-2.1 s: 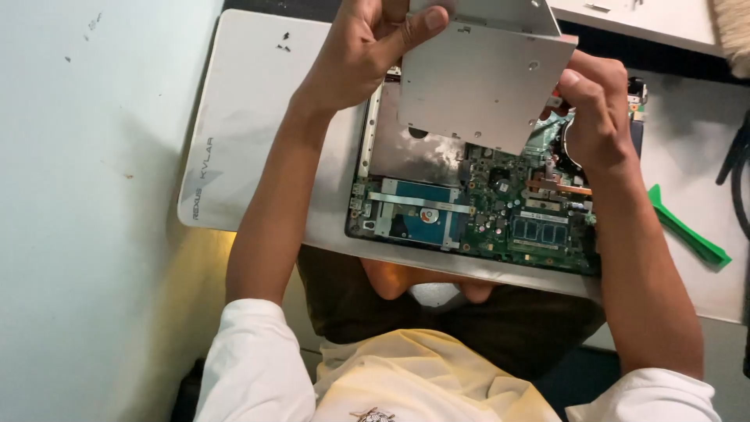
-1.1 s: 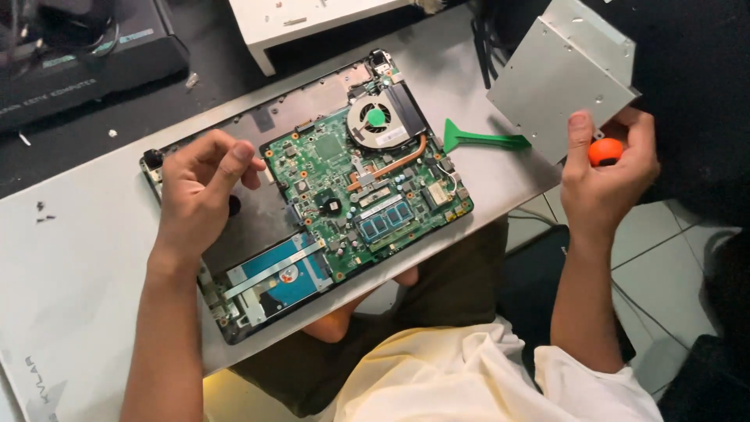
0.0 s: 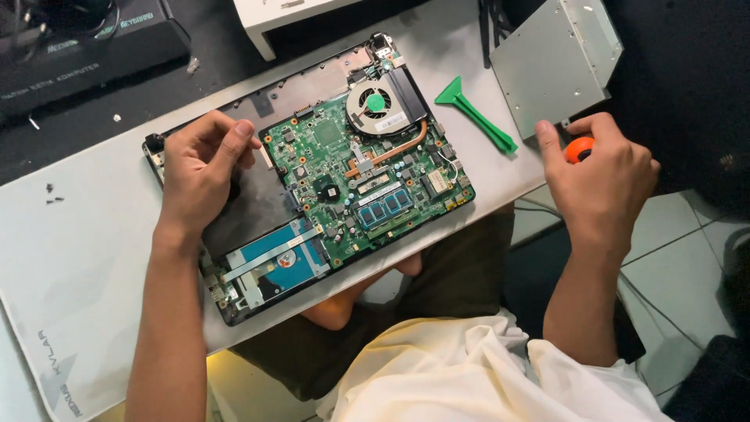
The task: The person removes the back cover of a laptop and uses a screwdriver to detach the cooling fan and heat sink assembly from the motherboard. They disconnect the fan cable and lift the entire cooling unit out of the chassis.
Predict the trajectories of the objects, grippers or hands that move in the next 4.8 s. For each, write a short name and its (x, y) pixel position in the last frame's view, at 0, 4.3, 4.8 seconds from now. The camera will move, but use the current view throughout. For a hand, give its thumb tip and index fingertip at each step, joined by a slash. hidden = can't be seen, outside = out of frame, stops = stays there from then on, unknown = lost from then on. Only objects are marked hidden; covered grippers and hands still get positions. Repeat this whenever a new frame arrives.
silver optical drive: (554, 66) (430, 97) (430, 97)
left hand: (249, 127)/(256, 145) (156, 129)/(173, 153) (220, 120)/(213, 150)

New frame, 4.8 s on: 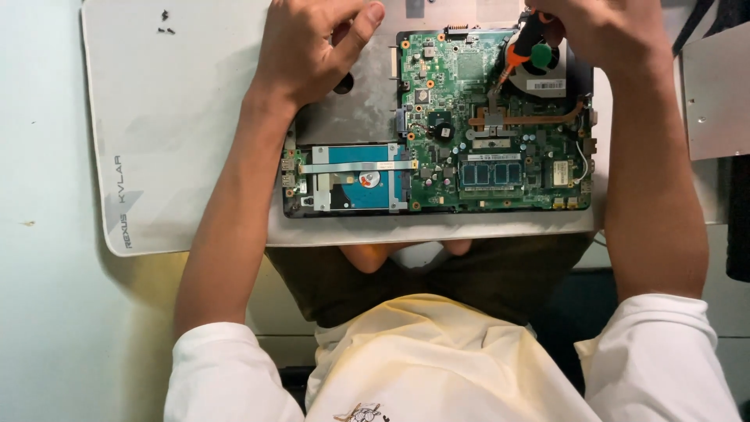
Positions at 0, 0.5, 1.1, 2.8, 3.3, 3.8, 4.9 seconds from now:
orange and black screwdriver: hidden (518, 56) (512, 80) hidden (520, 66) (532, 55) (536, 59)
left hand: (375, 17)/(345, 47) (376, 12)/(337, 46) (388, 32)/(348, 58) (400, 33)/(381, 47) (487, 90)/(503, 83) (474, 82)/(488, 77) (479, 90)/(494, 80)

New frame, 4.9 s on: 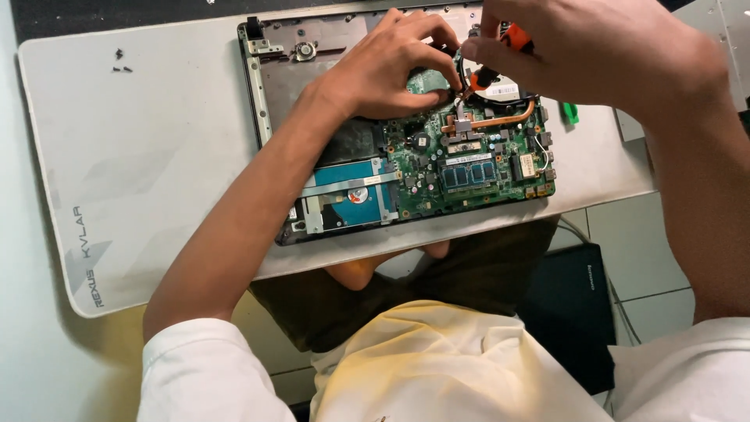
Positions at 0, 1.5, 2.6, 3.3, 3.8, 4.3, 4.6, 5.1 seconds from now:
orange and black screwdriver: (492, 66) (489, 96) (484, 98) (457, 117) (483, 101) (472, 109) stops
left hand: (442, 99)/(454, 89) (445, 99)/(449, 85) (445, 99)/(451, 83) (444, 101)/(448, 82) (452, 95)/(460, 74) (443, 99)/(454, 83) stops
right hand: (480, 55)/(502, 33) (477, 101)/(482, 77) (472, 112)/(481, 82) (456, 131)/(475, 115) (452, 82)/(467, 75) (445, 105)/(476, 73) (444, 113)/(478, 77) (461, 121)/(472, 77)

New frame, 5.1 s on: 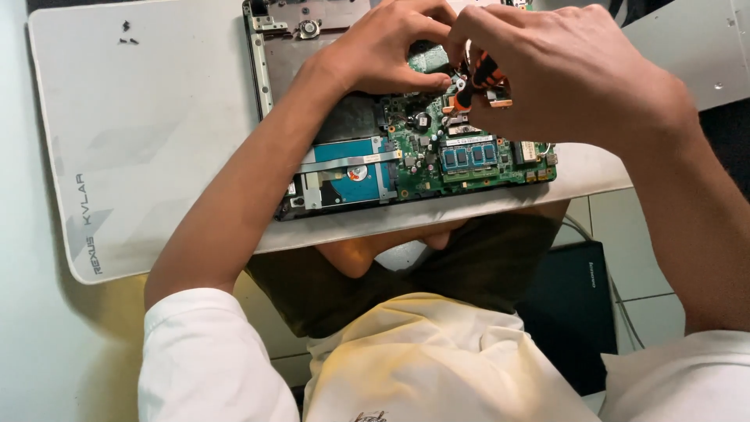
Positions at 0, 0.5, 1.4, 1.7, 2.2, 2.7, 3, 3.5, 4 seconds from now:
orange and black screwdriver: (475, 82) (479, 80) (531, 74) (529, 73) (517, 86) (518, 94) (520, 84) (511, 82) (529, 72)
right hand: (462, 99)/(473, 54) (456, 90)/(473, 55) (529, 75)/(541, 50) (523, 77)/(540, 44) (507, 83)/(552, 76) (511, 112)/(511, 77) (505, 91)/(514, 63) (478, 100)/(509, 50) (495, 82)/(509, 55)

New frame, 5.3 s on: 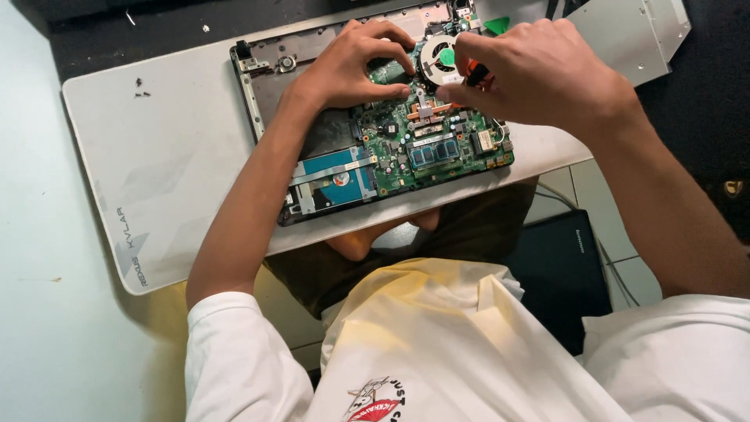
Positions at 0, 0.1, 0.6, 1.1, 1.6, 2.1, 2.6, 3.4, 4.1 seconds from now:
orange and black screwdriver: (470, 80) (469, 84) (509, 121) (485, 130) (488, 127) (499, 100) outside outside (506, 49)
left hand: (409, 94)/(409, 78) (408, 94)/(410, 78) (409, 95)/(410, 78) (409, 94)/(409, 77) (408, 94)/(408, 77) (407, 94)/(408, 76) (407, 96)/(418, 54) (409, 91)/(417, 51) (407, 90)/(413, 63)
right hand: (449, 95)/(468, 62) (457, 95)/(460, 65) (460, 94)/(473, 89) (453, 110)/(452, 103) (456, 109)/(457, 103) (469, 92)/(469, 70) outside outside (508, 44)/(505, 39)

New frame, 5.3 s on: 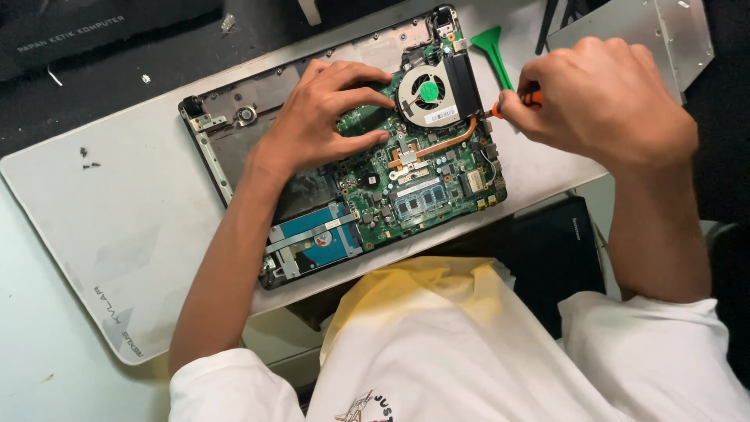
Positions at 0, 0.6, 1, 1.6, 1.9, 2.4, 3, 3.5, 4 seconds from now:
right hand: (503, 97)/(536, 101) (481, 92)/(486, 75) (494, 98)/(513, 79) (485, 95)/(512, 71) (480, 83)/(518, 75) (486, 117)/(512, 73) (486, 110)/(505, 67) (494, 100)/(503, 70) (497, 101)/(498, 64)

